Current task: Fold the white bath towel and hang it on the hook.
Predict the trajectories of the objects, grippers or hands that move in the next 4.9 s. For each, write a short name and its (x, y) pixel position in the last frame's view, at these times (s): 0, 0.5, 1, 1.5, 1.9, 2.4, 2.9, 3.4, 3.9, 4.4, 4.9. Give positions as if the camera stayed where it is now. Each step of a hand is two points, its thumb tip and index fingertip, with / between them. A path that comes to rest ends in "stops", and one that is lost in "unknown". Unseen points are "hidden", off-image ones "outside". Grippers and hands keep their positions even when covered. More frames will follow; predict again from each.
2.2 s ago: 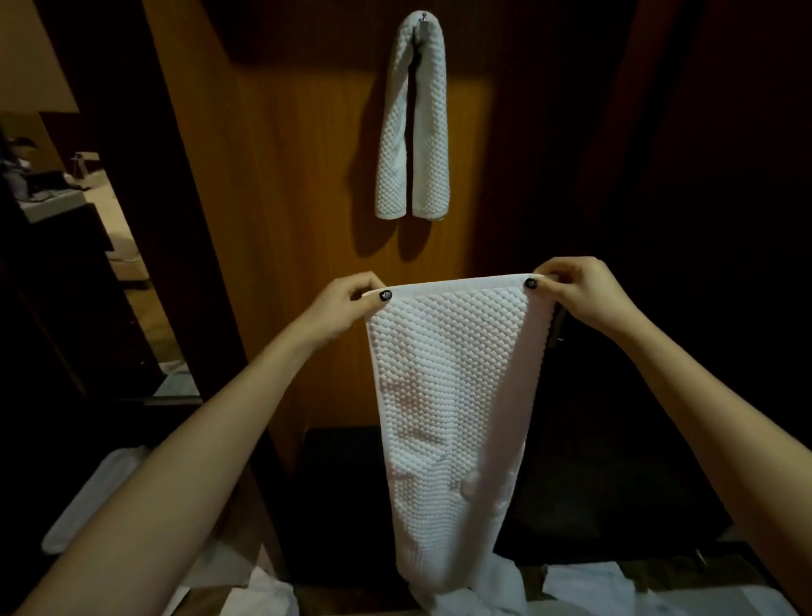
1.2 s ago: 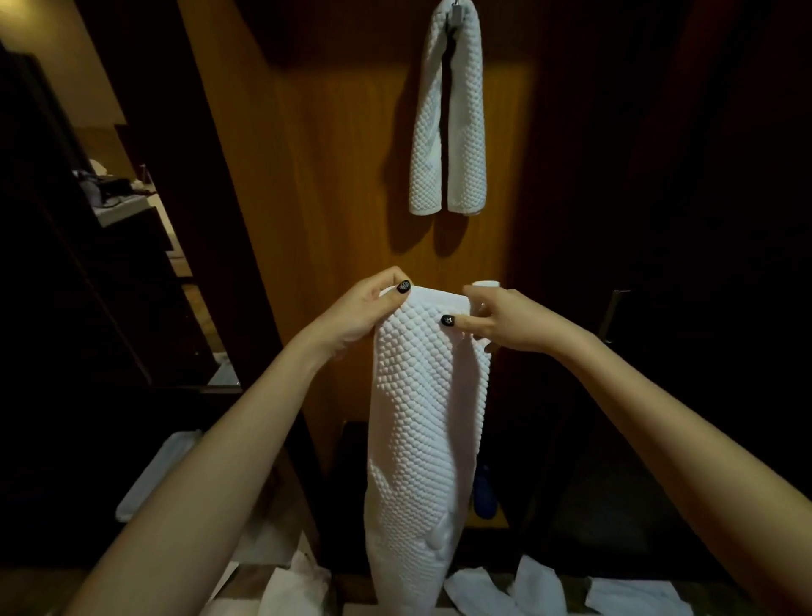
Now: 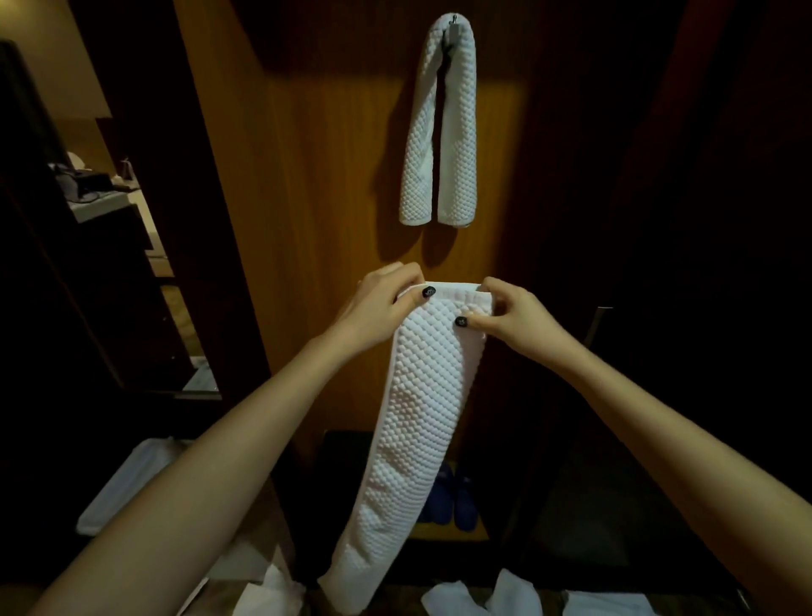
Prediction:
white textured bath towel: (415, 425) (382, 426) (411, 394) (407, 383) (402, 383) (432, 375) (463, 386) (487, 392) (511, 350) (502, 364) (495, 343)
left hand: (430, 285)/(415, 298) (350, 275)/(330, 267) (402, 382)/(378, 373) (384, 368)/(376, 376) (377, 368)/(369, 358) (410, 370)/(412, 373) (448, 352)/(454, 336) (461, 300)/(467, 282) (472, 360)/(453, 338) (466, 366)/(456, 361) (460, 367)/(465, 363)
right hand: (458, 317)/(478, 313) (398, 281)/(397, 270) (412, 262)/(415, 252) (426, 233)/(427, 223) (424, 222)/(424, 211) (458, 198)/(452, 191) (510, 193)/(503, 193) (506, 302)/(487, 306) (527, 254)/(524, 234) (529, 245)/(525, 231) (529, 231)/(526, 213)

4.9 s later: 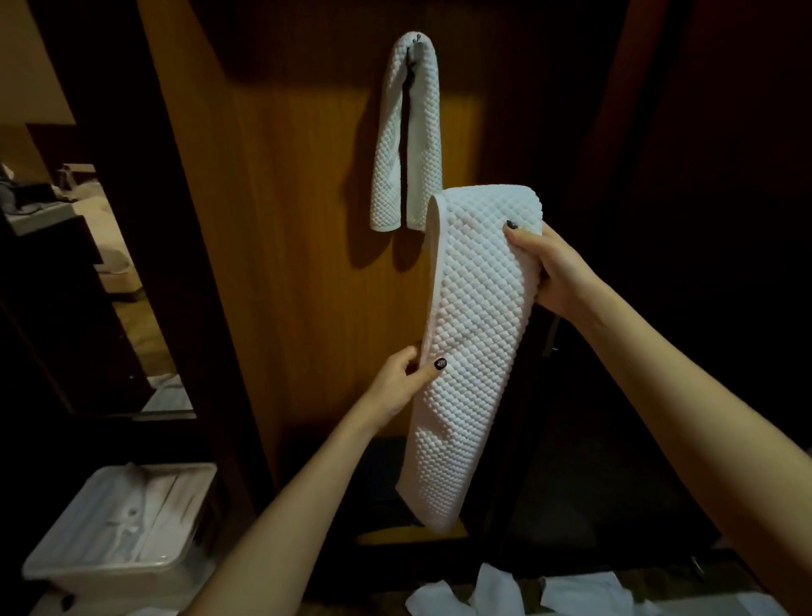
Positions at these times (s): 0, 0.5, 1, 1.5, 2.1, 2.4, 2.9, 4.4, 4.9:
white textured bath towel: (472, 337) (488, 321) (481, 333) (459, 295) (432, 99) (419, 15) (410, 37) (414, 128) (413, 140)
left hand: (440, 361)/(444, 357) (460, 351)/(457, 330) (458, 374)/(436, 331) (408, 327)/(409, 316) (357, 111)/(360, 117) (348, 36)/(350, 43) (370, 43)/(375, 58) (397, 130)/(385, 111) (393, 160)/(385, 143)
right hand: (498, 232)/(494, 216) (517, 206)/(498, 206) (524, 215)/(509, 220) (535, 213)/(544, 194) (517, 82)/(526, 83) (502, 4)/(513, 8) (492, 54)/(497, 66) (435, 146)/(448, 111) (435, 186)/(430, 181)

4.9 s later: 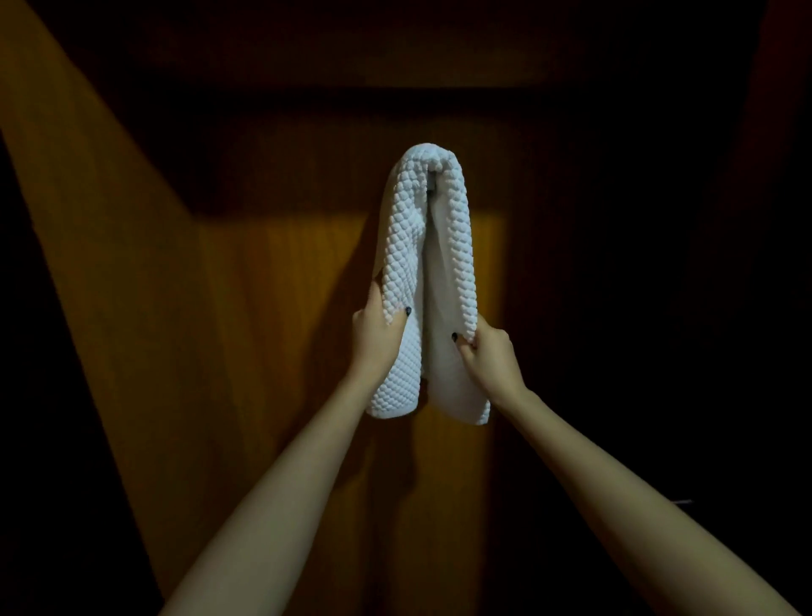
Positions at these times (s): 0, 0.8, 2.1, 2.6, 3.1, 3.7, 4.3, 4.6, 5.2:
white textured bath towel: (429, 286) (440, 431) stops
left hand: (402, 309)/(390, 286) (383, 494)/(368, 448) outside outside outside outside outside outside outside
right hand: (462, 337)/(456, 333) (447, 471)/(468, 425) outside outside outside outside outside outside outside

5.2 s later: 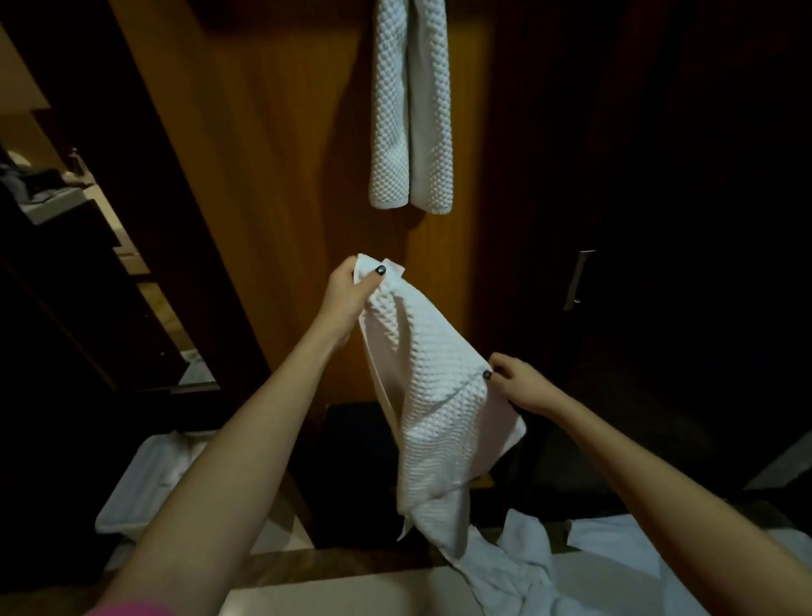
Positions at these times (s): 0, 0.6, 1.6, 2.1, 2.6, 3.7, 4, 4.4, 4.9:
white textured bath towel: (438, 400) (450, 407) (462, 402) (410, 412) (490, 391) (463, 395) (450, 384) (446, 381) (417, 407)
left hand: (380, 268)/(379, 267) (380, 321)/(399, 315) (433, 307)/(436, 306) (385, 315)/(374, 315) (389, 349)/(397, 350) (395, 292)/(390, 293) (395, 283)/(380, 289) (387, 286)/(377, 290) (365, 295)/(345, 297)
right hand: (486, 374)/(495, 380) (492, 303)/(493, 282) (545, 289)/(534, 307) (496, 314)/(505, 329) (494, 271)/(504, 288) (536, 269)/(542, 280) (541, 274)/(544, 279) (539, 288)/(532, 294) (499, 291)/(510, 298)

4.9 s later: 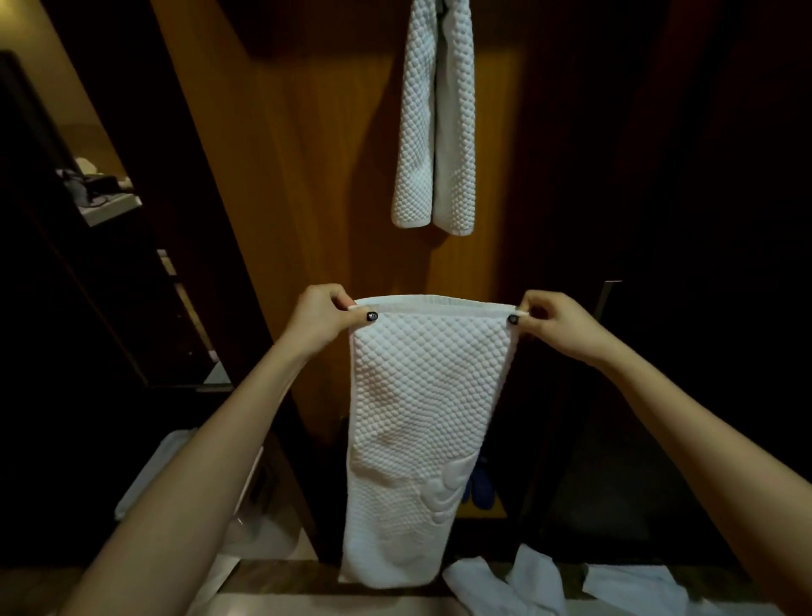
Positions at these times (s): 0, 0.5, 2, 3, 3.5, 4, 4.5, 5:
white textured bath towel: (419, 432) (452, 417) (411, 438) (443, 437) (457, 436) (414, 417) (404, 388) (414, 354)
left hand: (375, 314)/(355, 315) (371, 294)/(361, 293) (406, 298)/(404, 296) (405, 322)/(405, 323) (432, 306)/(426, 313) (393, 249)/(387, 252) (341, 239)/(314, 214) (380, 326)/(374, 339)
right hand: (511, 318)/(523, 327) (530, 286)/(554, 287) (465, 330)/(467, 323) (460, 299)/(463, 299) (484, 313)/(510, 319) (452, 267)/(468, 258) (419, 249)/(412, 243) (426, 216)/(421, 211)

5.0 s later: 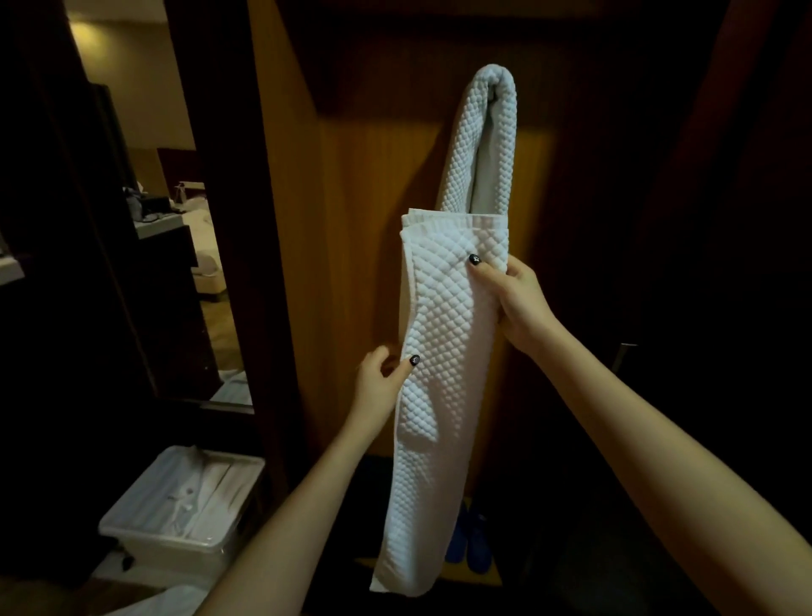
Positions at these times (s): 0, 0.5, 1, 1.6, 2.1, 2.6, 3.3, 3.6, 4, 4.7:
white textured bath towel: (441, 387) (446, 388) (466, 399) (451, 401) (435, 421) (466, 383) (480, 379) (477, 371) (484, 380) (478, 378)
left hand: (411, 358)/(404, 370) (414, 350)/(406, 344) (442, 386)/(443, 373) (435, 365)/(441, 345) (423, 317)/(430, 301) (434, 390)/(424, 375) (434, 415)/(422, 410) (435, 414)/(424, 407) (439, 411)/(441, 407) (436, 394)/(432, 392)
right hand: (467, 264)/(462, 259) (473, 247)/(467, 251) (477, 254)/(472, 260) (498, 232)/(500, 255) (459, 327)/(449, 338) (490, 288)/(479, 291) (519, 265)/(505, 275) (512, 271)/(498, 280) stops

